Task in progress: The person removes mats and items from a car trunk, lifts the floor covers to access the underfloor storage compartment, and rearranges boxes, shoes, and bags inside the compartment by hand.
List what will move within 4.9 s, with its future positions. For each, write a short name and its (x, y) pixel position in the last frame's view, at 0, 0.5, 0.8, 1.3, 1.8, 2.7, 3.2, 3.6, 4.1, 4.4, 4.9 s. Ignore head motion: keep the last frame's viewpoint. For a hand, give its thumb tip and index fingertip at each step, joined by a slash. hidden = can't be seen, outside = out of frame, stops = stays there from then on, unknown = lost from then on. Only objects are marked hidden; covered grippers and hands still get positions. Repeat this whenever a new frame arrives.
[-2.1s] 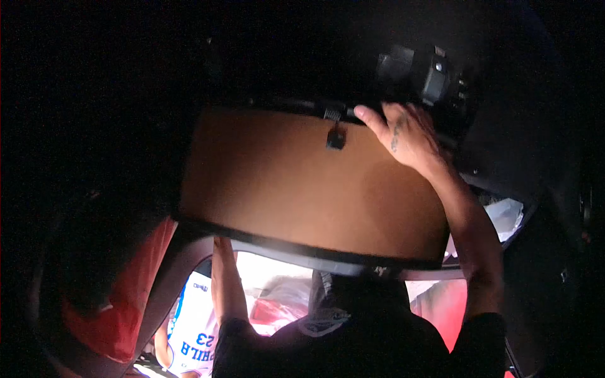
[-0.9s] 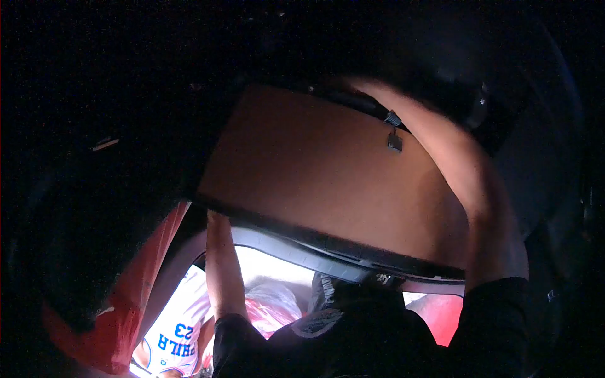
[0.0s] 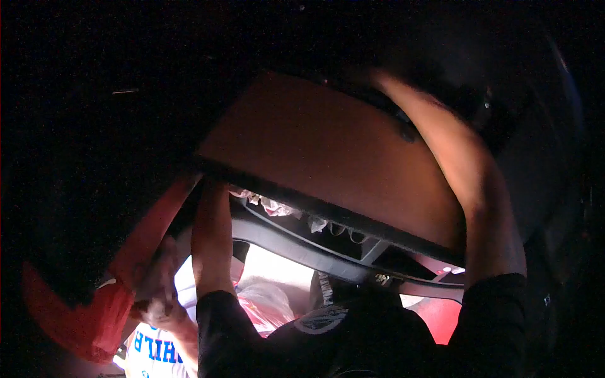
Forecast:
black trunk floor cover with brown underside: (333, 163) (338, 152) (338, 146) (318, 121) (368, 52) (375, 80) (403, 83) (422, 89) (411, 94) (457, 119) (457, 119)
crumpled red and white plastic bag: (268, 203) (268, 203) (268, 203) (268, 203) (268, 203) (268, 203) (268, 203) (268, 203) (268, 203) (291, 226) (284, 232)
translucent gray plastic bag: (317, 224) (317, 224) (317, 224) (317, 224) (317, 224) (317, 224) (317, 224) (317, 224) (317, 224) (330, 214) (357, 194)
left hand: (222, 132)/(199, 119) (218, 114)/(195, 103) (216, 106)/(194, 96) (121, 179)/(164, 127) (92, 233)/(85, 194) (208, 111)/(201, 99) (219, 96)/(213, 85) (231, 103)/(224, 92) (232, 112)/(229, 99) (305, 190)/(297, 164) (320, 172)/(304, 133)
right hand: (334, 57)/(341, 45) (309, 75)/(313, 72) (306, 74)/(310, 72) (162, 152)/(112, 68) (287, 210)/(236, 111) (466, 135)/(476, 115) (475, 111)/(497, 75) (463, 158)/(474, 135) (487, 151)/(500, 121) (332, 178)/(326, 153) (371, 221)/(368, 206)

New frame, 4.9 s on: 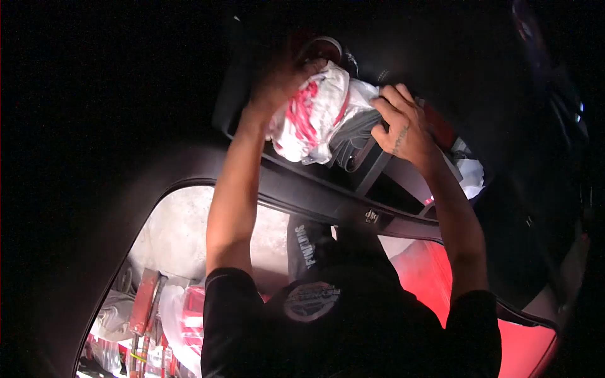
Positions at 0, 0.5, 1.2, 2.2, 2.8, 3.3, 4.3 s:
crumpled red and white plastic bag: (307, 113) (332, 173) (332, 173) (332, 173) (335, 168) (317, 153) (266, 138)
translucent gray plastic bag: (359, 99) (385, 149) (385, 149) (385, 149) (365, 103) (306, 66) hidden
pair of red shoes with white soles: hidden (327, 111) (316, 125) (319, 106) hidden hidden hidden
pair of dark stitched loafers: (354, 140) (354, 140) (354, 140) (354, 140) (354, 140) (356, 116) (313, 122)
left hand: (332, 65)/(310, 35) (374, 117)/(355, 92) (351, 139)/(346, 105) (346, 113)/(328, 82) (311, 80)/(295, 55) (331, 122)/(320, 93) (326, 157)/(326, 150)
right hand: (381, 121)/(377, 105) (402, 112)/(398, 84) (321, 70)/(309, 40) (327, 64)/(326, 45) (381, 138)/(391, 113) (420, 167)/(416, 160) (380, 203)/(378, 193)

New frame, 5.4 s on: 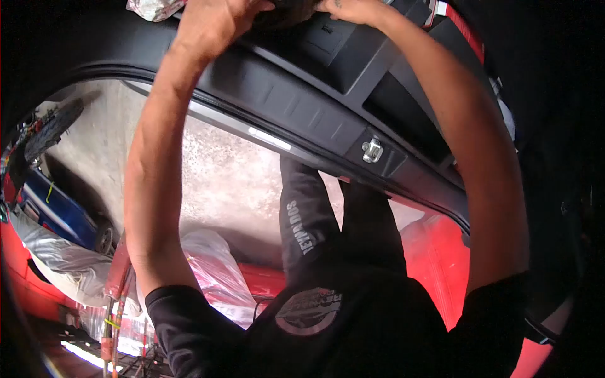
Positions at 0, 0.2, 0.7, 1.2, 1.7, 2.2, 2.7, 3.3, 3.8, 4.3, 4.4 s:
pair of dark stitched loafers: (284, 11) outside outside outside outside outside outside outside outside stops
small black plastic access cap: (326, 36) (326, 36) (325, 25) (330, 38) (339, 64) (336, 61) (333, 50) (337, 35) hidden hidden hidden
left hand: (270, 4)/outside (294, 32)/(310, 15) (326, 40)/(323, 34) (332, 27)/(330, 28) (326, 69)/(330, 55) (322, 76)/(322, 63) (322, 66)/(320, 55) (322, 41)/(333, 37) (329, 28)/(327, 22) (325, 29)/(329, 24) (324, 29)/(324, 23)
right hand: (321, 9)/(324, 8) (306, 1)/outside (306, 2)/(308, 1) (305, 2)/outside (307, 3)/outside (312, 4)/outside (315, 6)/outside (310, 10)/(303, 5) (302, 8)/(297, 2) stops

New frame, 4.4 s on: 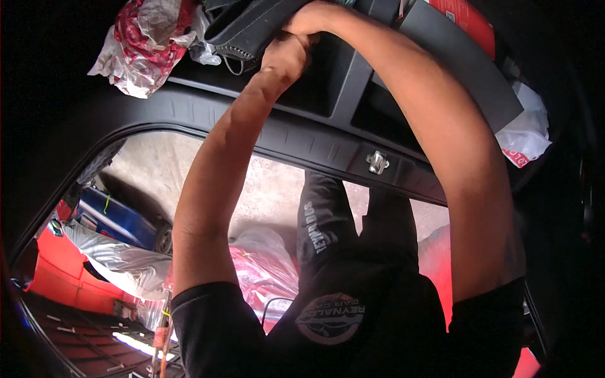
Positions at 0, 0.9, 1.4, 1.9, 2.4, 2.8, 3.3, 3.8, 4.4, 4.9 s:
pair of dark stitched loafers: (246, 27) (243, 29) outside outside stops
left hand: (307, 46)/(306, 39) (302, 50)/(303, 45) (301, 43)/(301, 38) (387, 124)/(372, 96) (387, 112)/(364, 81) (398, 116)/(375, 88) (393, 113)/(370, 82) (396, 116)/(385, 90) (374, 107)/(355, 77) (393, 117)/(377, 80)
right hand: (278, 32)/(275, 23) (277, 36)/(275, 25) (290, 36)/(289, 33) (486, 178)/(507, 178) (481, 169)/(496, 164) (484, 174)/(495, 167) (523, 169)/(530, 170) (526, 173)/(535, 172) (549, 163)/(543, 154) (543, 136)/(536, 126)

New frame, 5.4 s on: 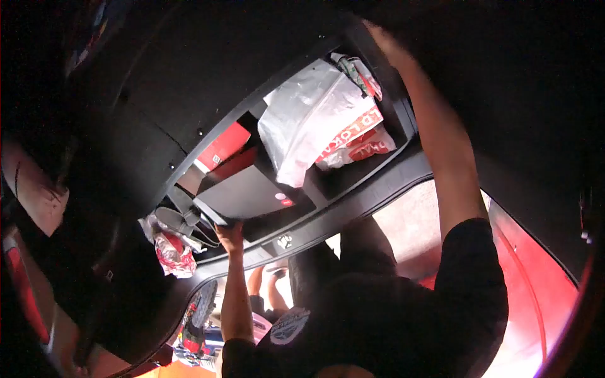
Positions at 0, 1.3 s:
left hand: (240, 221)/(224, 212) (214, 221)/(191, 211)
right hand: (363, 15)/(363, 14) (360, 43)/(361, 28)

